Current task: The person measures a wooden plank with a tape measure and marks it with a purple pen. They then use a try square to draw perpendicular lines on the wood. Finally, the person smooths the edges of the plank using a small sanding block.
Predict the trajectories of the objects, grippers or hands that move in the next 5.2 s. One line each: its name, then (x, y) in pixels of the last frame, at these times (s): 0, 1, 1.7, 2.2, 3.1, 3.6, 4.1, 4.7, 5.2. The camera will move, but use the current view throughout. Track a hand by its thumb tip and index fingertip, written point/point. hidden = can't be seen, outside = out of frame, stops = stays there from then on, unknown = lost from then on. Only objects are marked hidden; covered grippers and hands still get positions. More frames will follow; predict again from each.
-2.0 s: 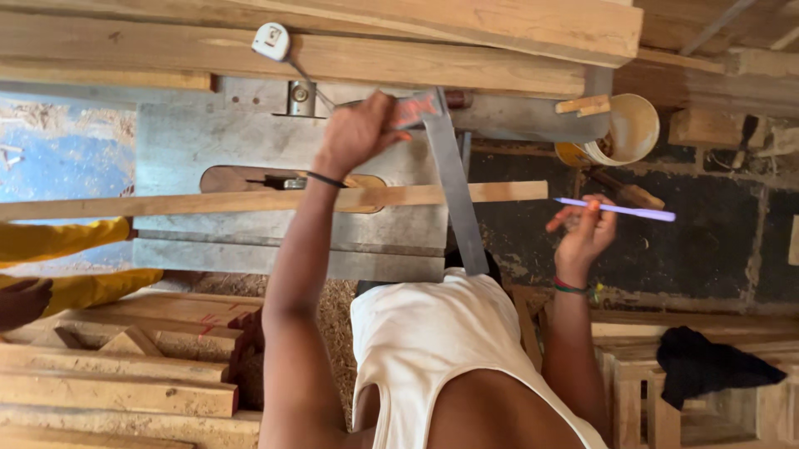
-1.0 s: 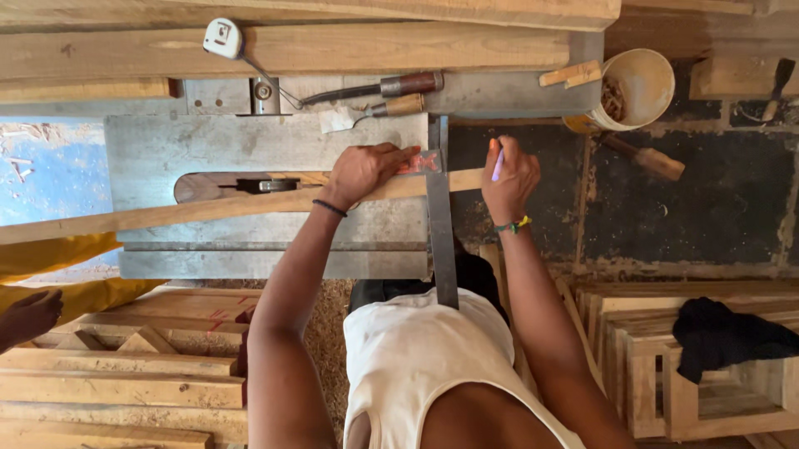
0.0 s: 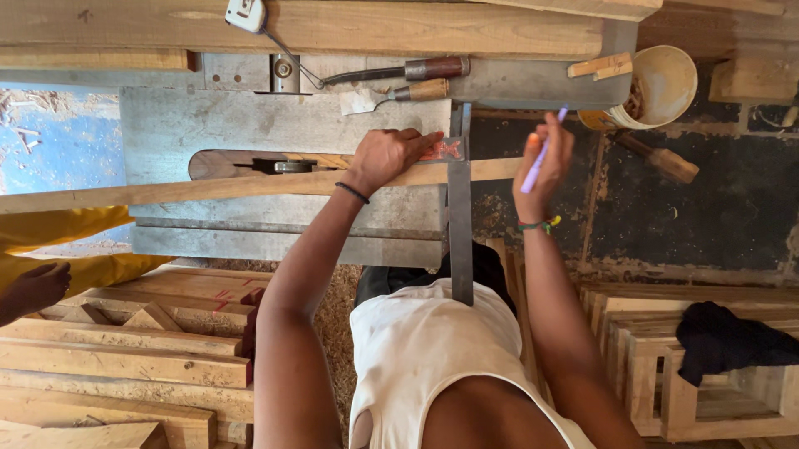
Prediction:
metal try square: (459, 206) (460, 206) (461, 206) (460, 206) (457, 208) (475, 204) (514, 205) (511, 202) (508, 199)
purple pen: (542, 153) (511, 195) (497, 229) (506, 198) (590, 208) (597, 199) (594, 170) outside (562, 151)
long thin wooden plank: (262, 186) (275, 185) (278, 186) (272, 185) (280, 184) (273, 186) (294, 183) (165, 202) (259, 185)
left hand: (425, 150)/(441, 133) (427, 152)/(441, 133) (430, 153)/(440, 133) (429, 153)/(441, 134) (432, 144)/(419, 142) (454, 142)/(441, 140) (482, 158)/(495, 134) (483, 198)/(497, 150) (473, 189)/(498, 135)
right hand: (532, 134)/(546, 114) (498, 179)/(499, 169) (477, 212)/(478, 209) (490, 183)/(496, 172) (578, 196)/(578, 179) (588, 185)/(587, 172) (583, 154)/(576, 139) outside (566, 148)/(553, 130)

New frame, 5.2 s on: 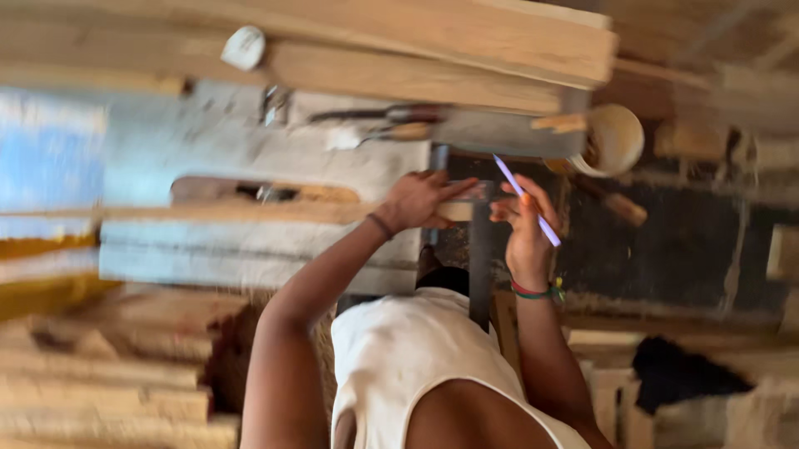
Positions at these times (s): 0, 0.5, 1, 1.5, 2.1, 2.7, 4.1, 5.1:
purple pen: (527, 201) (518, 254) (554, 246) (546, 243) (540, 232) (525, 225) (526, 227) (540, 233)
long thin wooden plank: (243, 212) (302, 209) (291, 211) (302, 209) (297, 208) (294, 205) (297, 206) (316, 204)
left hand: (448, 228)/(472, 181) (462, 201)/(475, 178) (460, 196)/(475, 182) (463, 196)/(479, 179) (459, 194)/(473, 179) (462, 195)/(478, 179) (467, 199)/(478, 179) (469, 202)/(479, 180)
right hand: (530, 199)/(519, 182) (510, 246)/(508, 236) (549, 248)/(555, 223) (539, 244)/(544, 221) (533, 232)/(538, 210) (515, 217)/(522, 204) (511, 219)/(522, 206) (531, 223)/(536, 211)

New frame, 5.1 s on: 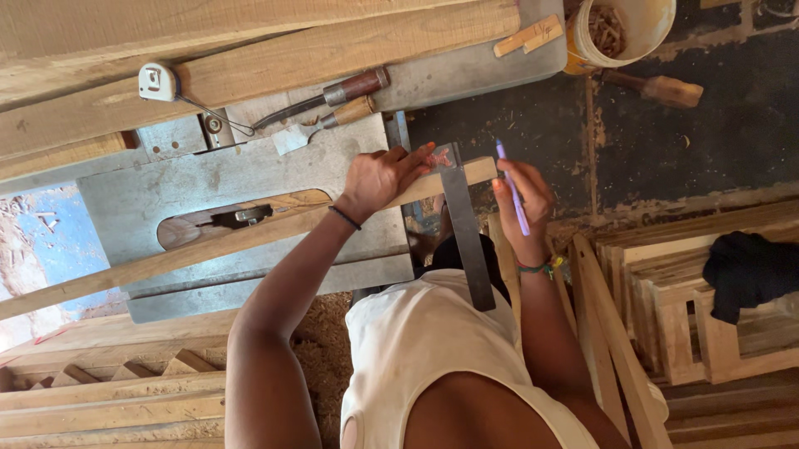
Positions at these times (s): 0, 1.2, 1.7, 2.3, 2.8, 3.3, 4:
metal try square: (459, 213) (461, 214) (463, 212) (352, 252) (293, 298) (265, 298) (186, 261)
purple pen: (512, 187) (519, 209) (521, 223) (524, 233) (417, 191) (555, 95) (340, 239)
long thin wooden plank: (250, 237) (249, 237) (247, 239) (215, 261) (121, 293) (242, 224) (179, 261)
left hand: (428, 172)/(431, 144) (425, 168)/(431, 144) (426, 166)/(428, 143) (270, 231)/(271, 233) (225, 327)/(238, 322) (193, 321)/(202, 320) (130, 241)/(126, 241)
right hand: (497, 180)/(502, 162) (501, 191)/(498, 182) (501, 211)/(498, 206) (509, 219)/(506, 203) (403, 213)/(393, 182) (523, 127)/(537, 90) (322, 241)/(320, 220)

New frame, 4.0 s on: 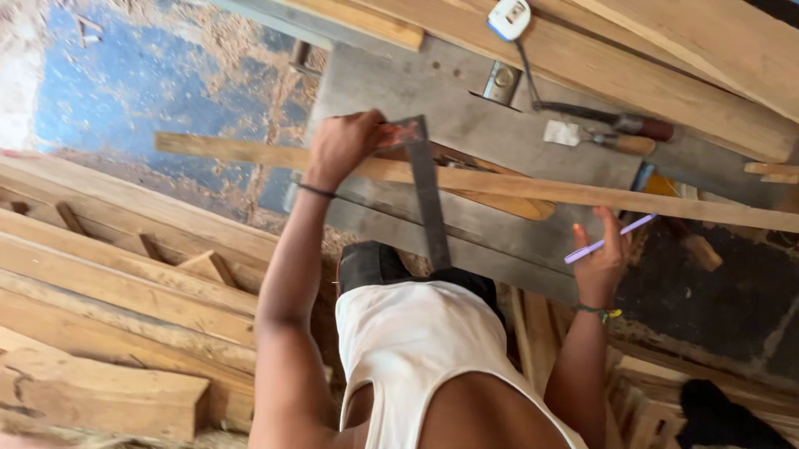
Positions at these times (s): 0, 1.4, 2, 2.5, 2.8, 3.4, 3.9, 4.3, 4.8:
metal try square: (426, 181) (442, 203) (431, 210) (449, 207) (447, 213) stops
purple pen: (611, 238) (514, 184) stops
left hand: (390, 133)/(378, 130) (419, 155)/(435, 137) (413, 150)/(426, 139) (428, 155)/(444, 143) (426, 160)/(442, 152) (429, 158)/(441, 145) (429, 161)/(440, 148) stops
right hand: (577, 231)/(599, 213) (481, 175)/(501, 160) stops

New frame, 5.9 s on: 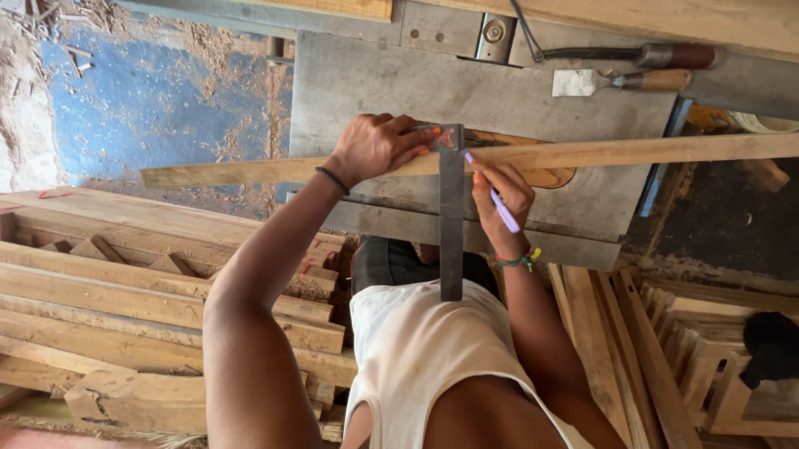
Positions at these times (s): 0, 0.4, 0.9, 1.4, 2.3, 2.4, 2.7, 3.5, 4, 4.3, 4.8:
metal try square: (451, 200) (452, 198) (451, 201) (453, 203) (515, 201) (514, 200) (505, 200) (470, 202) stops
purple pen: (492, 192) (499, 223) (505, 186) (504, 235) (613, 165) (603, 162) (561, 152) (527, 149) stops
long thin wooden plank: (472, 160) (473, 158) (478, 159) (481, 163) (510, 160) (510, 159) (509, 158) (491, 160) stops
left hand: (427, 149)/(430, 134) (427, 146)/(429, 134) (426, 148)/(430, 136) (428, 148)/(429, 134) (491, 141)/(505, 124) (489, 145)/(503, 125) (476, 156)/(493, 128) (446, 141)/(455, 123) (450, 141)/(460, 122) stops
right hand: (478, 174)/(477, 160) (474, 203)/(473, 199) (490, 168)/(494, 161) (483, 213)/(488, 212) (600, 143)/(610, 128) (588, 139)/(600, 124) (549, 139)/(559, 130) (522, 129)/(526, 128) stops

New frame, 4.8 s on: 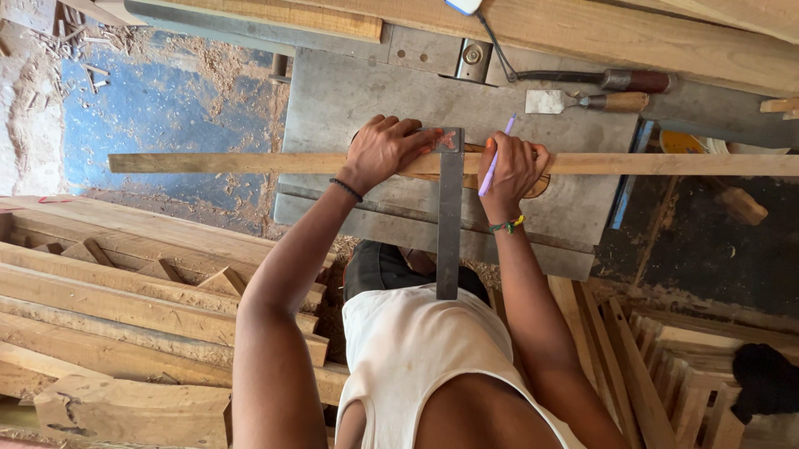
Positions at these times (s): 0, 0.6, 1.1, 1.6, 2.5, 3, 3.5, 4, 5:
purple pen: (497, 156) (496, 156) (496, 156) (497, 160) (496, 157) (539, 169) (495, 188) (493, 201) (489, 202)
right hand: (491, 138)/(493, 137) (492, 137)/(493, 137) (491, 137)/(493, 135) (490, 140)/(493, 138) (490, 140)/(493, 137) (534, 165)/(536, 131) (483, 169)/(483, 161) (479, 183)/(480, 175) (474, 185)/(478, 176)

